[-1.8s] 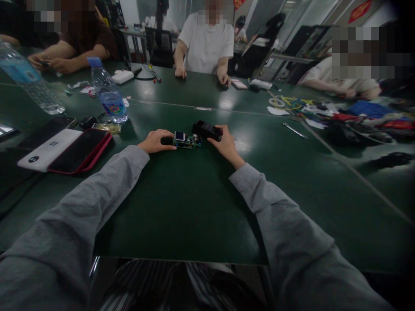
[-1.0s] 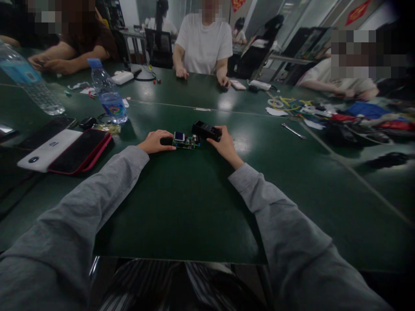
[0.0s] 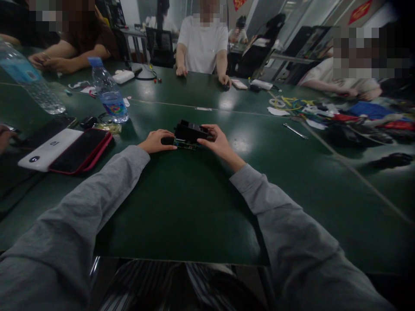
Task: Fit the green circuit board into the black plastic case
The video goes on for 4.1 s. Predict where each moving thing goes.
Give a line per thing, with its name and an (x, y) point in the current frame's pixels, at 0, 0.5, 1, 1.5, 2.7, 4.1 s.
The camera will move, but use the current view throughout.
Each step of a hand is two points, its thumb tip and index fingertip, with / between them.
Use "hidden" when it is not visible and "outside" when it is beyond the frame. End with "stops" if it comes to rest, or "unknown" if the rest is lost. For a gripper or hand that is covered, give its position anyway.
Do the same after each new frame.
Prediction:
right hand: (197, 141)/(200, 127) (193, 151)/(196, 136) (194, 151)/(196, 137) (193, 151)/(196, 136) (194, 151)/(197, 136) (196, 148)/(199, 133)

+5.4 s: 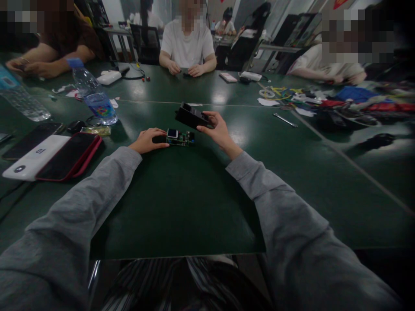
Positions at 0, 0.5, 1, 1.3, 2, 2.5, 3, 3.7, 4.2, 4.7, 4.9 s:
black plastic case: (194, 117) (203, 125) (203, 125) (203, 126) (185, 130) (183, 138) (184, 138) (183, 138) (180, 143) (181, 145) (177, 143)
left hand: (168, 145)/(168, 137) (168, 145)/(167, 136) (168, 145)/(168, 137) (168, 145)/(168, 137) (168, 146)/(167, 137) (168, 147)/(167, 137) (169, 147)/(167, 137) (168, 133)/(165, 141) (167, 135)/(168, 129) (173, 151)/(172, 138) (174, 151)/(172, 139)
right hand: (196, 127)/(201, 112) (204, 134)/(211, 122) (205, 134)/(210, 122) (205, 134)/(211, 122) (189, 139)/(193, 124) (187, 148)/(189, 133) (187, 148)/(188, 133) (181, 149)/(184, 132) (185, 135)/(184, 139) (183, 135)/(177, 132) (171, 144)/(168, 133)

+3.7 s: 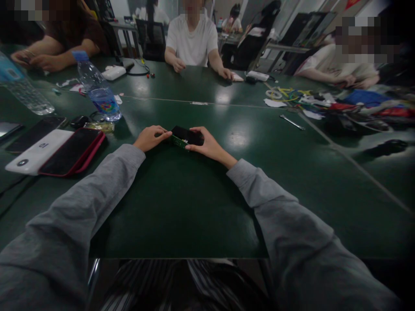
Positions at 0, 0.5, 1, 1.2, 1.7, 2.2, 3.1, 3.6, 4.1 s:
green circuit board with small screen: (181, 143) (182, 138) (184, 138) (181, 137) (180, 135) (177, 135) (177, 127) (196, 118) (200, 119)
black plastic case: (187, 136) (184, 142) (185, 144) (180, 142) (179, 143) (178, 143) (181, 143) (185, 141) (184, 141)
left hand: (172, 132)/(168, 139) (171, 133)/(172, 127) (176, 150)/(175, 137) stops
right hand: (185, 148)/(188, 131) (190, 134)/(188, 138) (188, 134)/(182, 131) (175, 143)/(173, 132) (174, 138)/(174, 134) (175, 136)/(175, 134) (173, 121)/(173, 120) (194, 100)/(187, 112) (192, 103)/(189, 110)

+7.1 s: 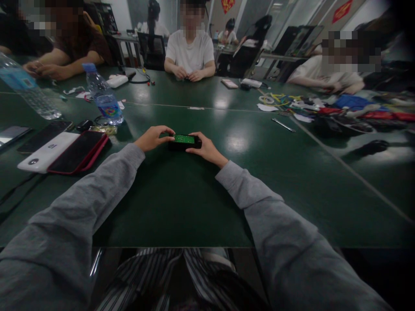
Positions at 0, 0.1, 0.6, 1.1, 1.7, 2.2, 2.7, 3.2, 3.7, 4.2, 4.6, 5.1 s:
green circuit board with small screen: (184, 139) (185, 139) (184, 141) (183, 150) (184, 156) (184, 157) (183, 157) (183, 155) (184, 155) (184, 154) stops
black plastic case: (185, 143) (185, 143) (185, 145) (184, 153) (184, 159) (184, 160) (183, 161) (182, 160) (182, 160) (182, 161) stops
left hand: (174, 139)/(175, 135) (174, 139)/(174, 135) (174, 141)/(174, 136) (176, 158)/(172, 146) (173, 160)/(170, 151) (174, 162)/(172, 152) (174, 161)/(172, 152) (174, 157)/(172, 151) (174, 154)/(173, 148) stops
right hand: (186, 151)/(188, 136) (186, 151)/(188, 136) (187, 152)/(188, 138) (186, 164)/(189, 148) (185, 168)/(186, 150) (182, 170)/(184, 153) (182, 170)/(183, 153) (182, 169)/(188, 151) (183, 170)/(188, 153) (183, 162)/(184, 150) (181, 160)/(182, 150) (174, 160)/(173, 150)

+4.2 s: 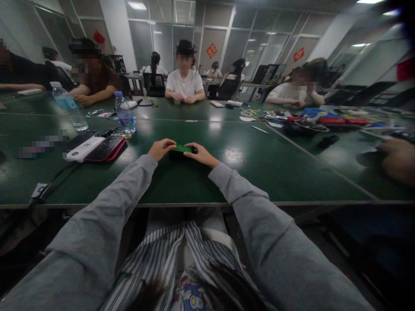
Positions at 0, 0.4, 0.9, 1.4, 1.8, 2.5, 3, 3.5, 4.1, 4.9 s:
green circuit board with small screen: (184, 149) (183, 148) (181, 146) (175, 148) (175, 149) (196, 127) (197, 136) (205, 131) (204, 134) (175, 142)
black plastic case: (182, 154) (182, 154) (180, 153) (177, 153) (176, 154) (179, 153) (179, 153) (176, 148) (177, 149) (178, 152)
left hand: (178, 146)/(176, 145) (177, 146)/(176, 145) (178, 146)/(175, 145) (174, 161)/(173, 148) (174, 161)/(171, 152) (173, 161)/(174, 150) (173, 160)/(175, 150) (171, 153)/(173, 141) (175, 154)/(172, 144) (174, 158)/(173, 149)
right hand: (183, 154)/(184, 147) (182, 152)/(182, 146) (176, 152)/(175, 145) (175, 152)/(173, 149) (175, 151)/(172, 149) (200, 119)/(197, 123) (199, 132)/(198, 132) (210, 130)/(205, 129) (208, 129)/(204, 129) (175, 142)/(172, 141)

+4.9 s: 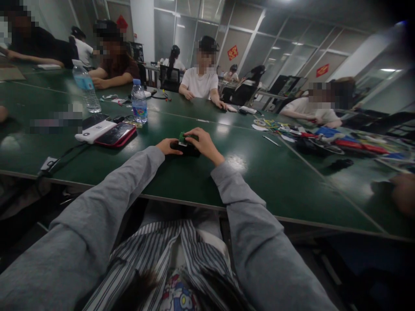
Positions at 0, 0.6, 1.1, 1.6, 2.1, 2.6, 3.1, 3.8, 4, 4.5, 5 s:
green circuit board with small screen: (187, 138) (185, 143) (188, 145) (185, 143) (182, 143) (184, 140) (185, 143) (209, 139) (214, 138) (207, 136) (184, 139)
right hand: (186, 139)/(184, 137) (184, 146)/(182, 144) (192, 133)/(190, 131) (179, 145)/(180, 140) (180, 143)/(179, 142) (185, 133)/(184, 133) (181, 149)/(180, 138) unknown

